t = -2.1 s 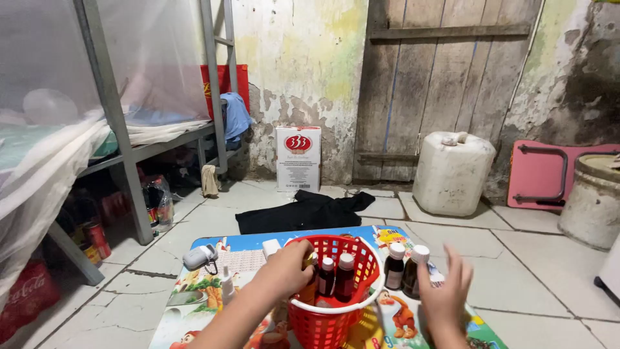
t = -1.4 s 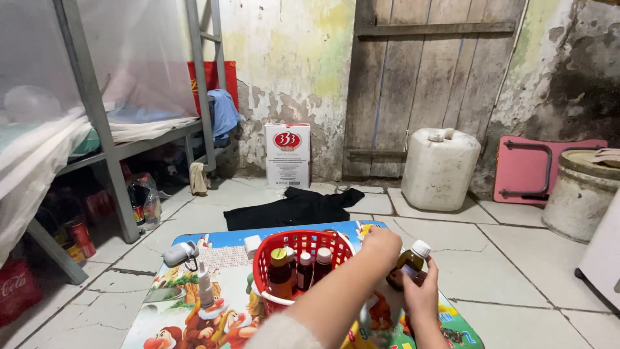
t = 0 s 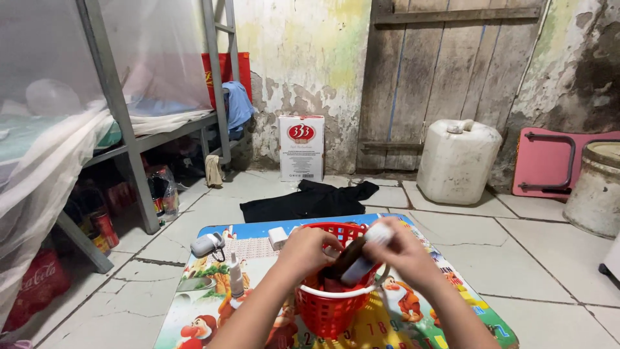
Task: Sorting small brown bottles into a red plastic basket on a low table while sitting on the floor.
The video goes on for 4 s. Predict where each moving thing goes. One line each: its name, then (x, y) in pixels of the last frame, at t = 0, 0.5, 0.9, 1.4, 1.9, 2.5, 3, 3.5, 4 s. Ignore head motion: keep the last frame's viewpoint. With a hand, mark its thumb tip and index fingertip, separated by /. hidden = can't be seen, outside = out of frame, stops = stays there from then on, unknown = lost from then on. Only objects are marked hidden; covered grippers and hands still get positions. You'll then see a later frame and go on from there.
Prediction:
large brown bottle with white cap: (359, 257) (329, 273) (340, 270) stops
brown bottle with white cap and white label: hidden hidden (340, 248) (407, 264) (405, 258) (415, 255) (427, 260) (406, 254) (409, 250)
left hand: (332, 262)/(338, 250) (333, 255)/(338, 239) (318, 248)/(334, 229) (318, 247)/(330, 233) (321, 265)/(328, 231) (369, 177)/(360, 166) (421, 215)/(422, 203) (400, 229)/(401, 203) (395, 231)/(393, 218)
right hand: (370, 249)/(370, 232) (331, 277)/(344, 252) (340, 235)/(355, 224) (410, 257)/(421, 244) (401, 267)/(414, 243) (405, 265)/(420, 250) (424, 267)/(429, 254) (391, 267)/(416, 241) (399, 267)/(410, 255)

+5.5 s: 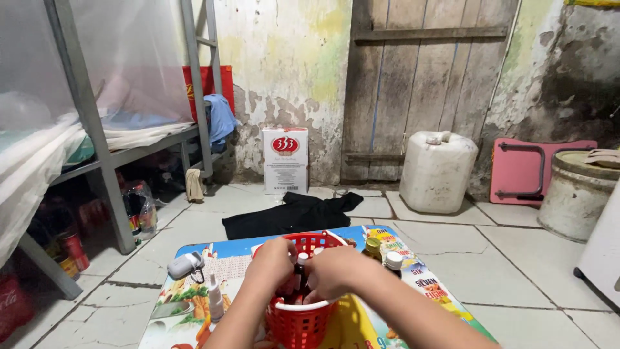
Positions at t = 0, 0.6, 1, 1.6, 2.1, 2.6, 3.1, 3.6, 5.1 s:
large brown bottle with white cap: hidden (452, 260) (415, 271) (419, 277) stops
slim brown bottle with white cap: (301, 270) (301, 270) (301, 270) (301, 270) (301, 275) (301, 279) (298, 281) (299, 277) (399, 305)
small brown bottle with white cap: (325, 269) (325, 269) (325, 269) (325, 269) (325, 269) (325, 269) (316, 269) (418, 299) (412, 289)
small brown bottle with white cap: (288, 279) (289, 274) (310, 279) (346, 287) (383, 295) (383, 295) (383, 295) (383, 295) hidden
left hand: (287, 265)/(292, 263) (288, 273)/(291, 262) (290, 258)/(293, 257) (390, 279)/(395, 268) (355, 245)/(341, 242) (293, 284)/(301, 269) (296, 270)/(295, 263) (296, 269)/(298, 262) (389, 316)/(395, 271)
right hand: (311, 303)/(316, 279) (471, 236)/(457, 235) (416, 259)/(413, 253) (450, 261)/(415, 260) (446, 264)/(417, 266) (424, 258)/(456, 241) (325, 252)/(326, 251) (419, 285)/(431, 272) (422, 291)/(416, 278)

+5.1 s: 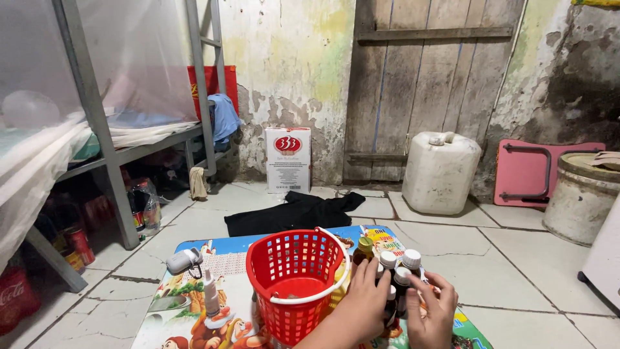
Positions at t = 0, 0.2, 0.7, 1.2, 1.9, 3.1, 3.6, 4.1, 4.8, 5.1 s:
brown bottle with gold cap: (362, 256) (362, 256) (362, 256) (362, 256) (362, 256) (292, 252) (272, 276) (272, 283) (276, 269) (270, 264)
slim brown bottle with white cap: (388, 305) (388, 310) (389, 312) (384, 284) (300, 277) stops
small brown bottle with white cap: (400, 289) (402, 289) (405, 290) (405, 290) (405, 290) (398, 296) (404, 302) (318, 261) (321, 271) (321, 271)
small brown bottle with white cap: hidden hidden (312, 249) (282, 288) (285, 276) stops
left hand: (379, 316)/(386, 272) (374, 297)/(374, 277) (305, 237)/(293, 230) (274, 270)/(276, 256) (278, 277)/(276, 261) (284, 221)/(280, 218) (279, 267)/(278, 248) (278, 270)/(280, 253) (277, 262)/(278, 248) (347, 241)/(333, 222)
right hand: (411, 292)/(406, 279) (390, 302)/(391, 287) (385, 307)/(395, 292) (380, 283)/(399, 268) (300, 265)/(305, 251) (390, 294)/(407, 289) (403, 301)/(411, 289) (310, 262)/(312, 234) (418, 282)/(443, 262) (400, 283)/(424, 256)

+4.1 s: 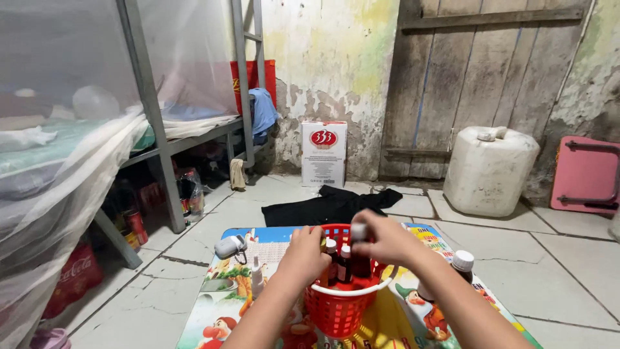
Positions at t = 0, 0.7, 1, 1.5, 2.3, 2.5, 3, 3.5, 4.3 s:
brown bottle with gold cap: (322, 267) (327, 253) stops
large brown bottle with white cap: (461, 269) (461, 269) (454, 267) (473, 283) (474, 285) (450, 239) (343, 265) (344, 273) (344, 273)
brown bottle with white cap and white label: (432, 269) (432, 269) (432, 269) (424, 226) (341, 265) (339, 267) (330, 265) (331, 257) (337, 258)
small brown bottle with white cap: (360, 250) (363, 260) (363, 260) (363, 260) (363, 260) (363, 260) hidden hidden (439, 263)
left hand: (319, 256)/(321, 241) (318, 249)/(319, 235) (391, 232)/(376, 213) (419, 219)/(416, 202) (341, 268)/(345, 249) (340, 268)/(345, 253) (331, 256)/(336, 261) (330, 259)/(338, 249) (336, 260)/(343, 248)
right hand: (353, 251)/(355, 224) (464, 280)/(494, 261) (443, 279)/(470, 253) (456, 274)/(490, 271) (476, 273)/(499, 258) (444, 247)/(486, 234) (351, 280)/(347, 257) (364, 250)/(355, 248) (431, 261)/(434, 251)

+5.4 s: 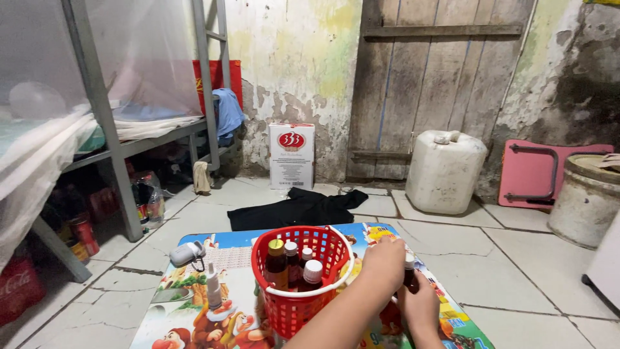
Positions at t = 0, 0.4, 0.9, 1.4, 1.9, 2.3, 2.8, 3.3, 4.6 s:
brown bottle with gold cap: (277, 265) (274, 276) (354, 274) (424, 272) (416, 278) (422, 270) (421, 281) hidden (419, 269)
large brown bottle with white cap: (310, 277) (310, 277) (310, 277) (314, 275) (307, 206) (337, 239) (381, 287) stops
brown bottle with white cap and white label: (346, 268) (372, 270) stops
slim brown bottle with white cap: (306, 259) (306, 259) (306, 259) (306, 259) (306, 259) (306, 259) (306, 259) (306, 259) (402, 293)
small brown bottle with white cap: (410, 274) (401, 281) (398, 280) stops
small brown bottle with white cap: (292, 264) (292, 264) (292, 264) (292, 264) (292, 264) (292, 264) (292, 264) (281, 278) (282, 269)
left hand: (395, 264)/(395, 251) (271, 259)/(273, 253) (420, 247)/(424, 242) (321, 285)/(326, 274) (317, 228)/(327, 216) (417, 278)/(409, 270) (383, 254)/(386, 238) (294, 256)/(298, 249) (282, 253)/(291, 245)
right hand: (399, 282)/(405, 276) (407, 292)/(407, 278) (401, 273)/(455, 260) (411, 276)/(433, 266) (427, 269)/(419, 271) (432, 272)/(429, 268) (429, 273)/(426, 273) (404, 239)/(412, 225) (402, 299)/(418, 293)

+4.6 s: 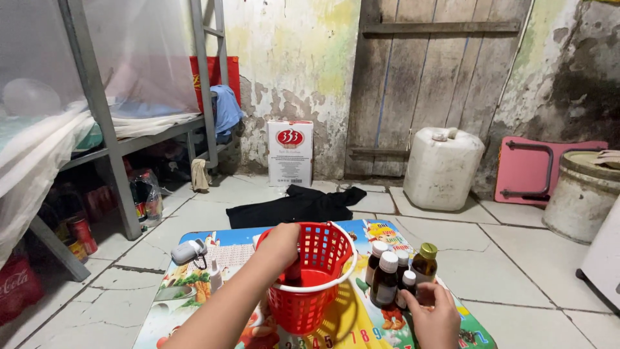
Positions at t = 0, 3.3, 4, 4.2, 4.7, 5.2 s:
large brown bottle with white cap: (385, 281) (385, 281) (393, 263) (395, 258) (285, 266) (286, 272)
small brown bottle with white cap: (292, 267) (411, 300) (423, 303) (418, 309) (406, 314) (353, 290)
left hand: (287, 251)/(295, 243) (387, 337)/(374, 299) (394, 280)/(394, 261) (386, 228)/(377, 215) (282, 243)/(287, 237) (286, 248)/(291, 241)
right hand: (405, 296)/(421, 291) (404, 301)/(421, 281) (410, 305)/(424, 285) (412, 307)/(429, 289) (409, 309)/(424, 282) (377, 277)/(394, 249)

